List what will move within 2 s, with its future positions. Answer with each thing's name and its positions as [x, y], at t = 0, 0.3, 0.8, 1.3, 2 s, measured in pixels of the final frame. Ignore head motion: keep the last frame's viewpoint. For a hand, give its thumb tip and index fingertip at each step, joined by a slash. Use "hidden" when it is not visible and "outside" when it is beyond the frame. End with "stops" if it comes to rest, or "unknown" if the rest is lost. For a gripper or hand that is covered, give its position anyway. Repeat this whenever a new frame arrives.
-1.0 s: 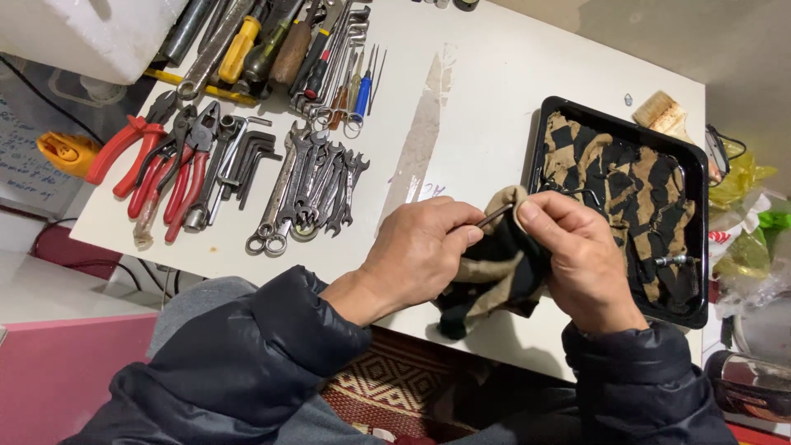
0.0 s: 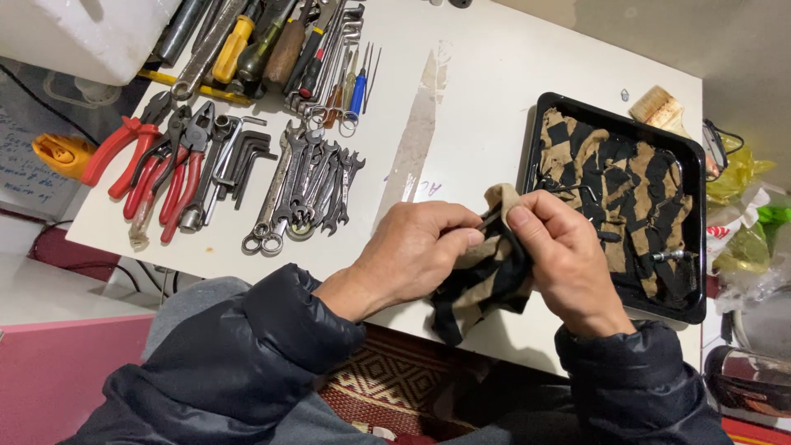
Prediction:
dark metal hex key: [491, 221] [491, 218] [486, 221] [478, 245] [486, 244]
left hand: [478, 229]/[489, 223] [483, 235]/[492, 230] [484, 234]/[489, 235] [481, 246]/[491, 249] [486, 246]/[494, 258]
right hand: [510, 210]/[498, 228] [516, 206]/[506, 213] [516, 204]/[504, 200] [518, 201]/[515, 217] [522, 207]/[517, 208]

